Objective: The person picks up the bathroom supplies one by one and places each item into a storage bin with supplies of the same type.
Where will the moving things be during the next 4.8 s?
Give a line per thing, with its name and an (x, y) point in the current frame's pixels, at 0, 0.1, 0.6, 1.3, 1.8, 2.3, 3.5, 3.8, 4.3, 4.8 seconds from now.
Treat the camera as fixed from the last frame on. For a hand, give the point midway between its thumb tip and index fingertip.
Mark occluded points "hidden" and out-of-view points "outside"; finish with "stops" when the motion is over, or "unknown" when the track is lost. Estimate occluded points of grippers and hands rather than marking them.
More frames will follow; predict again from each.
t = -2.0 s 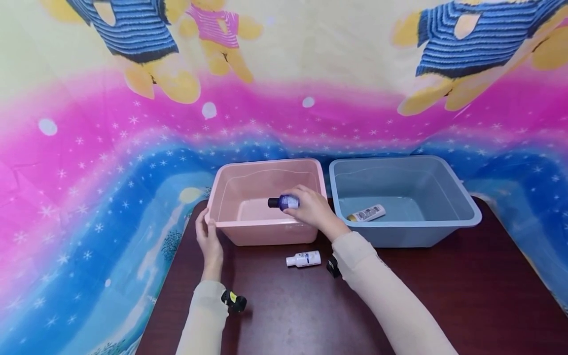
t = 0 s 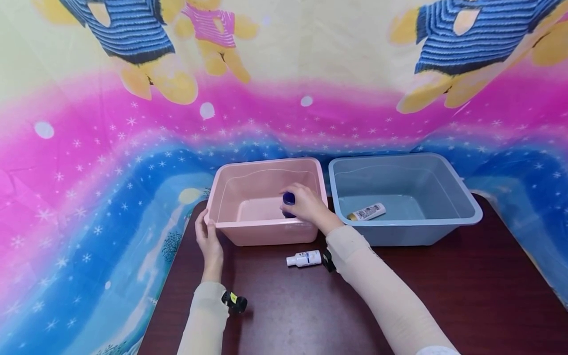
dark blue bottle with black cap: (288, 200) (289, 201) (277, 216) stops
right hand: (282, 200) (283, 199) (284, 193) (287, 191) (291, 189) (293, 192) (299, 207) (302, 210) (306, 219) (305, 233)

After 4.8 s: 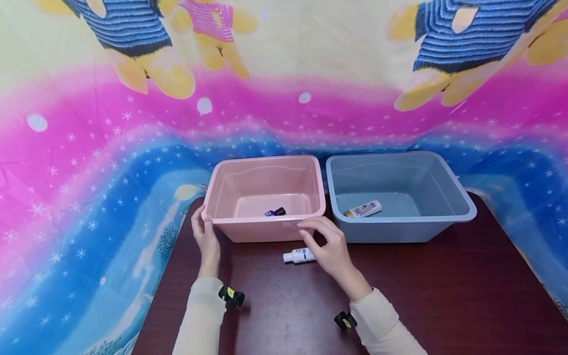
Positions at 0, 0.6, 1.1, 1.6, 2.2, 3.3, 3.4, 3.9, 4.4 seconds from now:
right hand: (302, 229) (303, 239) (304, 245) (303, 248) (303, 247) (301, 248) (300, 248) (300, 250) (298, 253)

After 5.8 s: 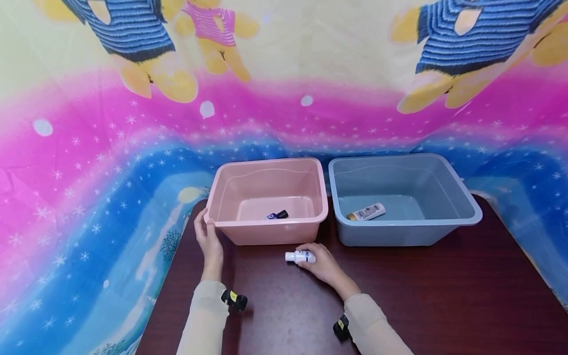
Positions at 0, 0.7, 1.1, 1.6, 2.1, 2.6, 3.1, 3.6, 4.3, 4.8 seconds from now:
small white bottle with white cap: (301, 256) (299, 254) (298, 251) (299, 251) (299, 251) (296, 248) (295, 245) (290, 242) (284, 230) (280, 223)
right hand: (300, 258) (298, 255) (297, 252) (298, 251) (297, 251) (295, 250) (293, 247) (288, 243) (283, 231) (278, 224)

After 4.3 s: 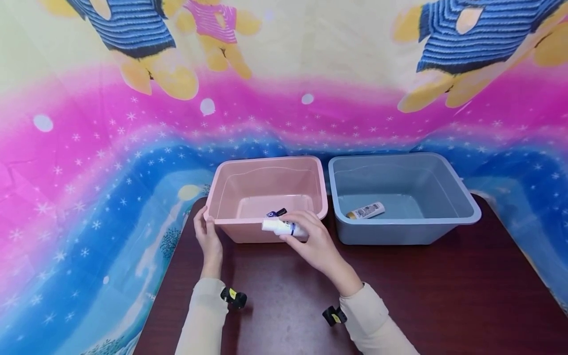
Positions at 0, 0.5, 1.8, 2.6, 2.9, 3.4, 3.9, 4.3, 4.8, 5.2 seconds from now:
small white bottle with white cap: (284, 228) (279, 221) (286, 203) (289, 200) (290, 198) (288, 199) hidden hidden hidden hidden
right hand: (283, 229) (277, 222) (285, 203) (289, 199) (288, 198) (287, 199) (288, 199) stops

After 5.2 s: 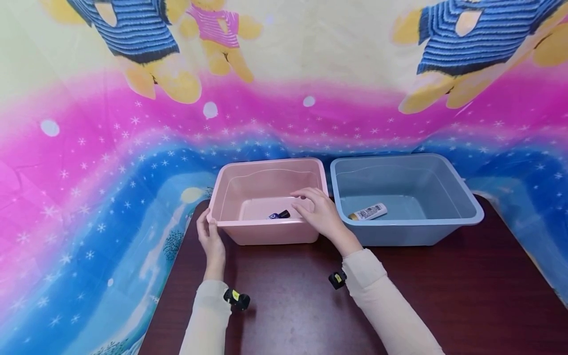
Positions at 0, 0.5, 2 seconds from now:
right hand: (294, 200) (299, 206) (319, 225)

